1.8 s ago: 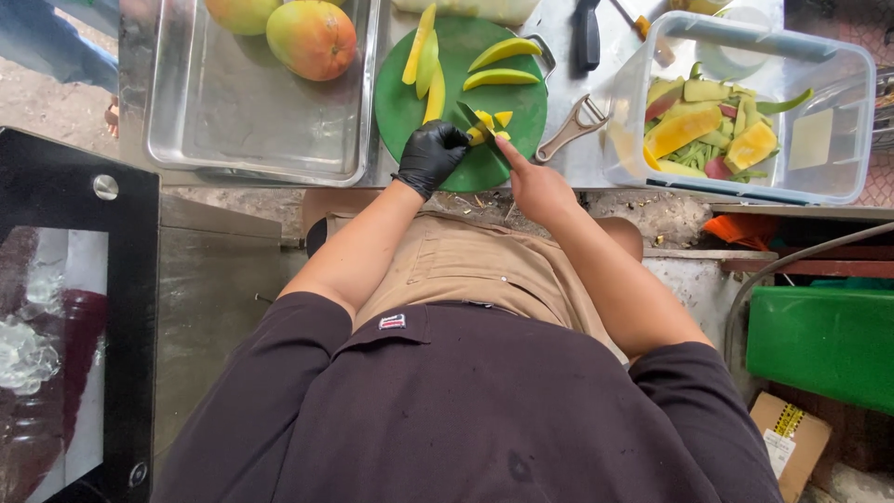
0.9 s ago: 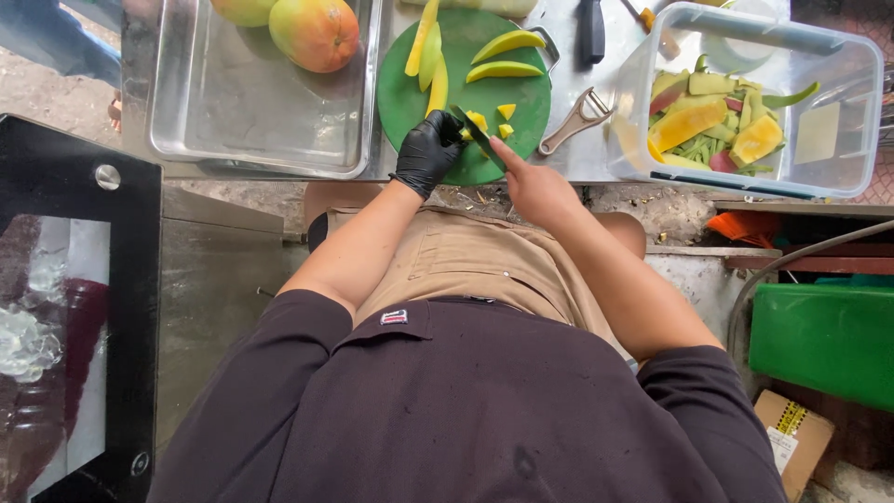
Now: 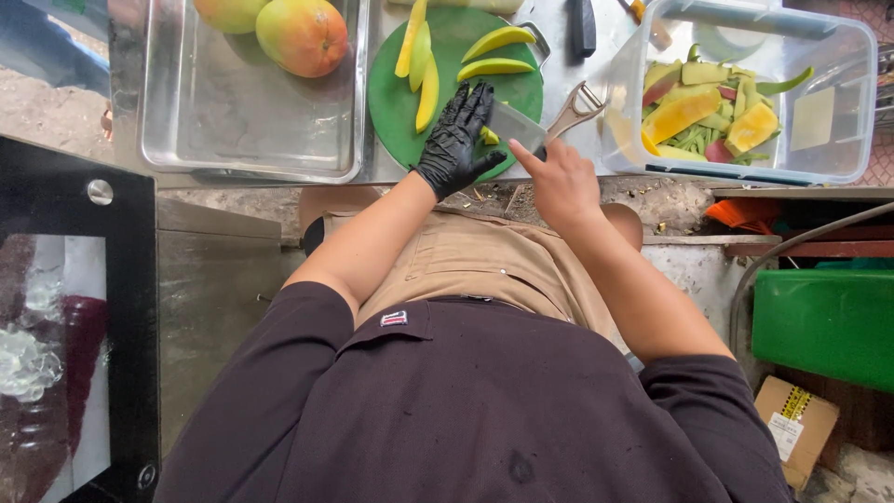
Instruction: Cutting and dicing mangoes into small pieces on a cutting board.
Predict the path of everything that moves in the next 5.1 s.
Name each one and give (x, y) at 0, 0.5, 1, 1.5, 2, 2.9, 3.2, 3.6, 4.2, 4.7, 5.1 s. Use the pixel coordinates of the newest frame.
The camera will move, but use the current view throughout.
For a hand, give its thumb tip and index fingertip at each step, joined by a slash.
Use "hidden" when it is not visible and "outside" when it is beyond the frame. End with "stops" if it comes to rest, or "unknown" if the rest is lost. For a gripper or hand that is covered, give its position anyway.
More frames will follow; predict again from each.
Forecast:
black-handled kitchen knife: (531, 137) (505, 171) (497, 123) (552, 144) (536, 163) (519, 133) (505, 129) (500, 128) (490, 130) (485, 135) (491, 141)
diced mango pieces: (487, 133) (484, 116) (478, 50) hidden hidden hidden hidden hidden hidden hidden hidden
green mango slice: (494, 66) (494, 66) (494, 66) (494, 66) (494, 66) (476, 99) (468, 114) (460, 118) (459, 115) (457, 117) (451, 127)
left hand: (502, 153)/(487, 90) (501, 125)/(485, 77) (488, 42)/(493, 27) (481, 68)/(489, 52) (461, 110)/(466, 105) (469, 118)/(468, 91) (459, 135)/(457, 109) (456, 142)/(451, 114) (455, 143)/(444, 116) (456, 139)/(446, 124) (451, 145)/(444, 128)
right hand: (546, 177)/(511, 142) (513, 180)/(515, 151) (499, 127)/(499, 90) (565, 158)/(567, 128) (553, 175)/(549, 147) (535, 180)/(536, 135) (529, 165)/(516, 125) (522, 168)/(509, 128) (518, 173)/(502, 129) stops

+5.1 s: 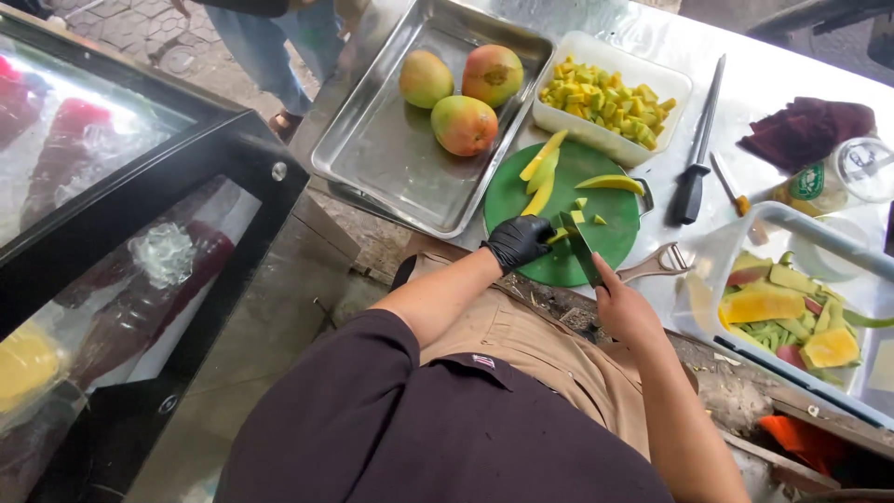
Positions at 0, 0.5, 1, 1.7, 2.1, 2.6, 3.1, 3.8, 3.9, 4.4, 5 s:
black-handled kitchen knife: (587, 260) (602, 260) (585, 258) (597, 262) (624, 259) (612, 273) (579, 270) (664, 209) (666, 226) (643, 256) (619, 238)
green mango slice: (557, 235) (574, 235) (570, 230) (579, 235) hidden hidden hidden hidden hidden hidden hidden
curved mango slice: (610, 182) (610, 182) (610, 182) (610, 182) (610, 182) (610, 182) (610, 182) (610, 182) (610, 182) (598, 213) (586, 220)
left hand: (549, 249)/(549, 233) (552, 252)/(551, 238) (554, 243)/(549, 235) (561, 240)/(557, 238) (599, 265)/(615, 217) (610, 236)/(600, 187) (595, 219)/(606, 209) (633, 75)/(627, 75) (633, 135)/(629, 132) (574, 223)/(590, 202) (570, 230)/(578, 210)
right hand: (598, 291)/(597, 251) (613, 298)/(612, 257) (603, 293)/(600, 255) (607, 300)/(604, 262) (631, 301)/(610, 267) (612, 298)/(626, 274) (582, 275)/(592, 250) (664, 235)/(682, 209) (663, 255)/(680, 230) (635, 293)/(664, 262) (627, 283)/(627, 244)

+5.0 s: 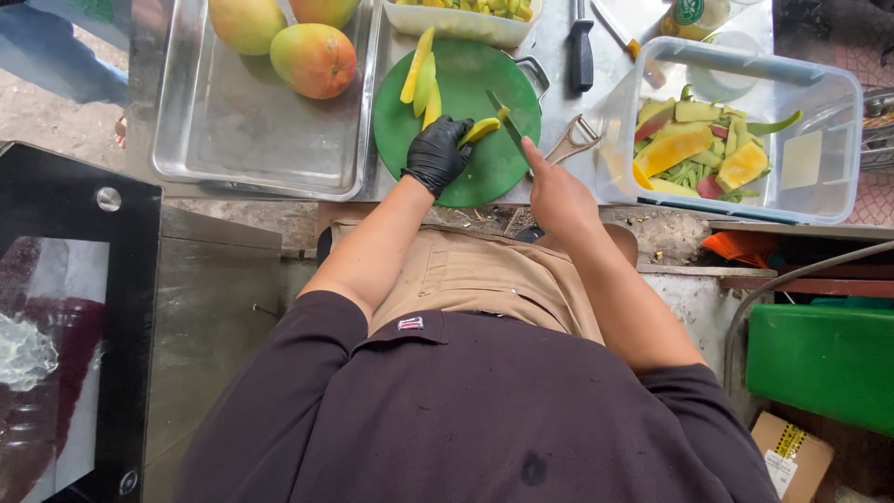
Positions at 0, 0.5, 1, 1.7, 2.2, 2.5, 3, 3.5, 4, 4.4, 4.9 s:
black-handled kitchen knife: (517, 137) (505, 144) (500, 146) (503, 150) (504, 155) (512, 155) (506, 162) (499, 155) (499, 159) (500, 165) (509, 176)
curved mango slice: (479, 130) (476, 131) (476, 132) (475, 136) (471, 138) (471, 139) (469, 142) (470, 139) (466, 142) (464, 143) hidden
left hand: (470, 144)/(471, 120) (469, 148)/(468, 125) (470, 150)/(467, 136) (467, 154)/(463, 142) (466, 153)/(459, 144) (465, 154)/(457, 148) (463, 158)/(456, 151) (464, 156)/(457, 150) (464, 155)/(457, 152) (464, 156)/(456, 150) (461, 146)/(454, 144)
right hand: (538, 181)/(526, 141) (533, 186)/(517, 145) (532, 190)/(515, 151) (532, 193)/(514, 156) (534, 189)/(514, 154) (533, 184)/(520, 145) (532, 191)/(517, 153) (534, 195)/(514, 159) (536, 195)/(513, 162) (535, 201)/(513, 166) (534, 206)/(517, 167)

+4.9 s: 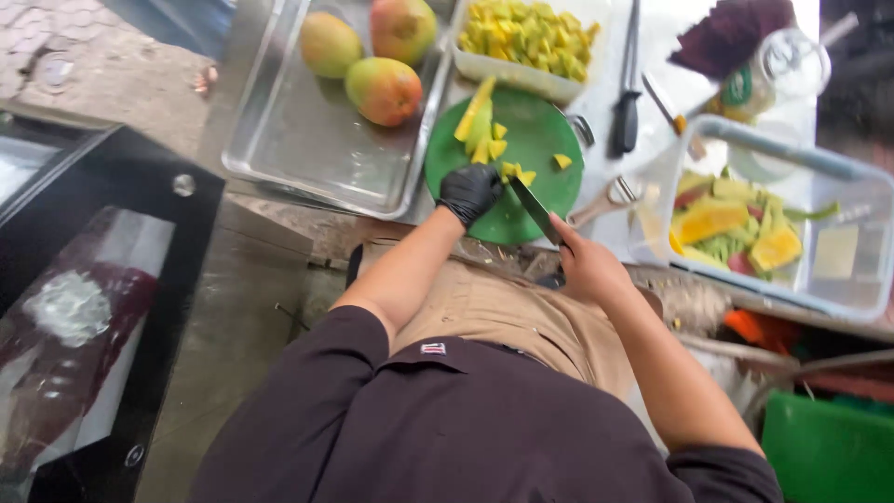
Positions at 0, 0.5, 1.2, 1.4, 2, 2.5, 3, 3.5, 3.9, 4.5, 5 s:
black-handled kitchen knife: (542, 218) (540, 212) (575, 215) (579, 213) (569, 195) (546, 211) (526, 221) (547, 131) (535, 226) (517, 215) (568, 84)
yellow mango chunks: (515, 173) (515, 173) (515, 173) (511, 170) (545, 163) (549, 166) (528, 161) hidden hidden hidden hidden
few mango bits: (497, 142) (497, 142) (497, 142) (497, 142) (497, 142) (497, 142) (497, 142) (497, 142) (497, 167) (506, 161) hidden
left hand: (500, 183)/(493, 180) (500, 181)/(496, 173) (548, 234)/(561, 184) (536, 223)/(547, 168) (542, 218)/(545, 131) (560, 190)/(544, 132) (530, 165)/(541, 151) (484, 7)/outside (490, 190)/(510, 136) (500, 178)/(511, 154) (535, 71)/(547, 42)
right hand: (562, 251)/(551, 211) (560, 245)/(553, 206) (591, 250)/(569, 228) (600, 255)/(579, 229) (576, 232)/(586, 198) (550, 235)/(560, 209) (530, 230)/(532, 203) (559, 161)/(564, 129) (546, 246)/(549, 224) (527, 232)/(529, 207) (564, 143)/(570, 107)

